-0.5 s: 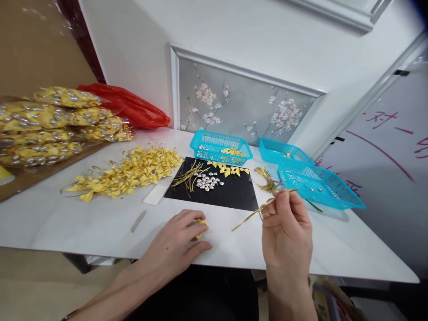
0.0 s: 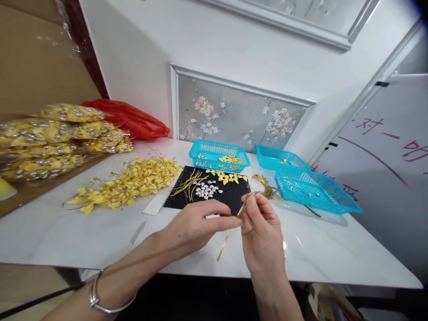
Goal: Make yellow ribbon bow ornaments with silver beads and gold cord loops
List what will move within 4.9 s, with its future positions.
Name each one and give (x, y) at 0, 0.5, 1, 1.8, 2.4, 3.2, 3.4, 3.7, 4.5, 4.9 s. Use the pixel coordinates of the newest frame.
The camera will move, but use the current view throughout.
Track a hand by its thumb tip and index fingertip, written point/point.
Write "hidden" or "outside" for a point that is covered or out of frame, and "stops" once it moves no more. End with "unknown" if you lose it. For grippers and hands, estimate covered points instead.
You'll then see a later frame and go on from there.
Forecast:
gold cord loop: (231, 230) (224, 209) (217, 242) (209, 263) (211, 273) (214, 264) (213, 264) (211, 263) (211, 258) (212, 257)
sewing needle with yellow thread: (254, 193) (235, 197) (227, 217) hidden hidden (214, 250) stops
left hand: (223, 218)/(239, 225) (212, 225)/(223, 228) (215, 234)/(208, 254) (215, 244)/(205, 271) (214, 243)/(212, 270) (210, 248)/(219, 256) (210, 247)/(217, 255) (207, 247)/(213, 256) (204, 247)/(211, 260) (207, 247)/(214, 261)
right hand: (250, 196)/(246, 199) (232, 199)/(231, 202) (229, 226)/(220, 225) (219, 247)/(206, 244) (221, 245)/(208, 251) (225, 249)/(215, 254) (222, 251)/(214, 256) (221, 255)/(212, 247) (220, 253)/(208, 251) (224, 250)/(210, 253)

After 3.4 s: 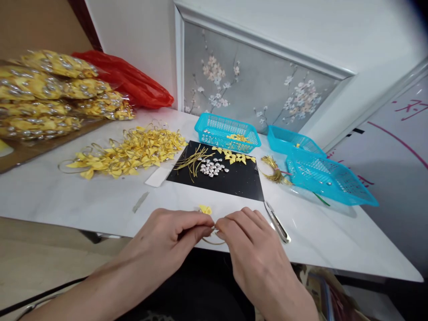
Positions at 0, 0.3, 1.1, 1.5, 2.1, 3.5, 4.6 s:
yellow ribbon bow with silver beads: (205, 210) (205, 210) (205, 210) (205, 210) (203, 216) (216, 222) (218, 219)
gold cord loop: (214, 242) (211, 240) (212, 236) (213, 235) (224, 238) (213, 241) (213, 248)
sewing needle with yellow thread: (216, 229) (215, 227) (213, 228) (215, 228) (230, 230) (221, 225) (221, 226)
left hand: (211, 224)/(218, 232) (207, 224)/(214, 233) (205, 224)/(211, 237) (208, 225)/(214, 238) (204, 202)/(208, 198) (207, 215)/(217, 232) (208, 225)/(224, 227)
right hand: (224, 230)/(215, 234) (223, 234)/(214, 225) (222, 232)/(209, 228) (226, 229)/(211, 230) (238, 227)/(231, 239) (231, 227)/(218, 234) (232, 229)/(224, 240)

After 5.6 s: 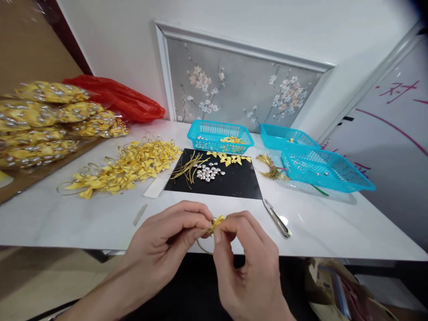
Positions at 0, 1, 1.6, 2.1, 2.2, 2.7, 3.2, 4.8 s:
yellow ribbon bow with silver beads: (215, 225) (210, 224) (207, 227) (205, 229) (205, 229) (208, 227) (207, 226) (202, 218)
gold cord loop: (205, 249) (203, 252) (204, 256) (201, 254) (202, 255) (202, 256) (197, 253) (189, 229)
left hand: (200, 225)/(212, 235) (201, 228)/(204, 226) (198, 231)/(200, 232) (196, 231)/(202, 232) (197, 231)/(205, 228) (195, 231)/(207, 234) (197, 228)/(205, 239) (198, 223)/(200, 225)
right hand: (226, 235)/(216, 243) (222, 236)/(212, 242) (220, 235)/(207, 238) (217, 233)/(210, 244) (218, 233)/(211, 243) (221, 235)/(210, 244) (218, 236)/(207, 246) unknown

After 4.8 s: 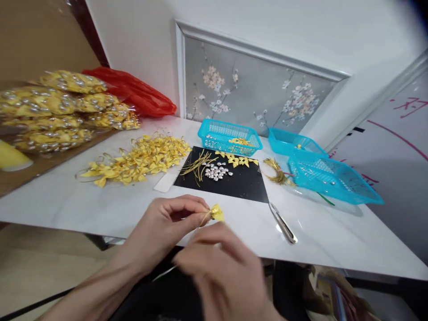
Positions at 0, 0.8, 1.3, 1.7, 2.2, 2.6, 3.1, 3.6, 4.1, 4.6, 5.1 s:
yellow ribbon bow with silver beads: (215, 213) (220, 218) (219, 219) (218, 220) (218, 224) (217, 227) stops
gold cord loop: (203, 223) (214, 232) (214, 232) (213, 233) (210, 235) (209, 238) (208, 240) (208, 241) (208, 241) (208, 243) (211, 244)
sewing needle with yellow thread: hidden (227, 224) (226, 223) (224, 225) (223, 226) (222, 229) (221, 231) stops
left hand: (212, 217)/(213, 220) (217, 219)/(213, 227) (215, 219)/(213, 223) (216, 222)/(213, 224) (218, 225)/(216, 226) (217, 228)/(213, 232) (216, 233)/(213, 237) (216, 234)/(213, 240) (218, 236)/(213, 241) (219, 235)/(214, 237) (217, 232)/(212, 236)

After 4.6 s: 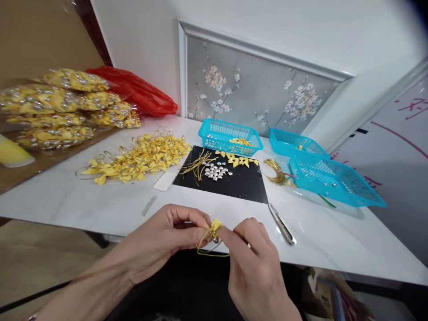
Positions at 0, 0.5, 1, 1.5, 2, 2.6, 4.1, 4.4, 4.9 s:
yellow ribbon bow with silver beads: (215, 230) (215, 229) (215, 230) (215, 229) (216, 220) (206, 209) (203, 216) (204, 216) (204, 221)
gold cord loop: (205, 243) (208, 244) (206, 245) (205, 245) (207, 235) (203, 231) (198, 237) (196, 236) (192, 240)
sewing needle with yellow thread: (218, 233) (218, 233) (217, 233) (218, 233) hidden hidden (210, 220) stops
left hand: (216, 235)/(211, 237) (215, 232)/(209, 236) (213, 233)/(208, 236) (213, 235)/(209, 234) (211, 226)/(210, 228) (202, 214)/(207, 222) (203, 221)/(201, 227) (203, 221)/(200, 229) (202, 224)/(198, 230)
right hand: (236, 241)/(213, 228) (237, 240)/(214, 229) (233, 236)/(213, 230) (231, 233)/(213, 234) (227, 238)/(223, 223) (238, 231)/(225, 234) (218, 217)/(205, 227) (219, 223)/(202, 223) (222, 229)/(203, 227)

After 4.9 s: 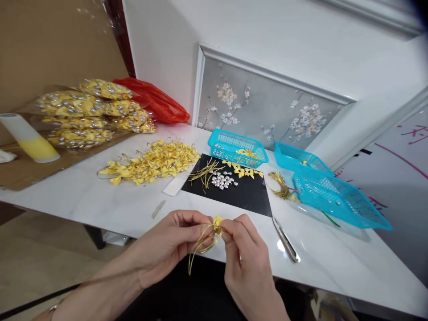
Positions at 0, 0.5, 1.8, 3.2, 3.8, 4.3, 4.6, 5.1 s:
yellow ribbon bow with silver beads: (217, 226) (218, 226) (216, 234) (214, 239) (210, 232) (210, 219) (212, 222) (217, 239)
gold cord loop: (205, 243) (204, 242) (205, 249) (203, 252) (206, 255) (205, 238) (204, 243) (205, 261)
sewing needle with yellow thread: (221, 228) (224, 230) (222, 238) (221, 240) (210, 230) (213, 237) (215, 241) (219, 247)
left hand: (216, 228)/(212, 233) (215, 226)/(212, 233) (217, 238)/(213, 238) (214, 240)/(212, 242) (213, 232)/(216, 242) (204, 221)/(207, 233) (202, 222)/(207, 235) (209, 230)/(219, 244)
right hand: (232, 235)/(215, 231) (232, 233)/(217, 230) (228, 240)/(213, 237) (226, 237)/(218, 242) (223, 233)/(205, 236) unknown

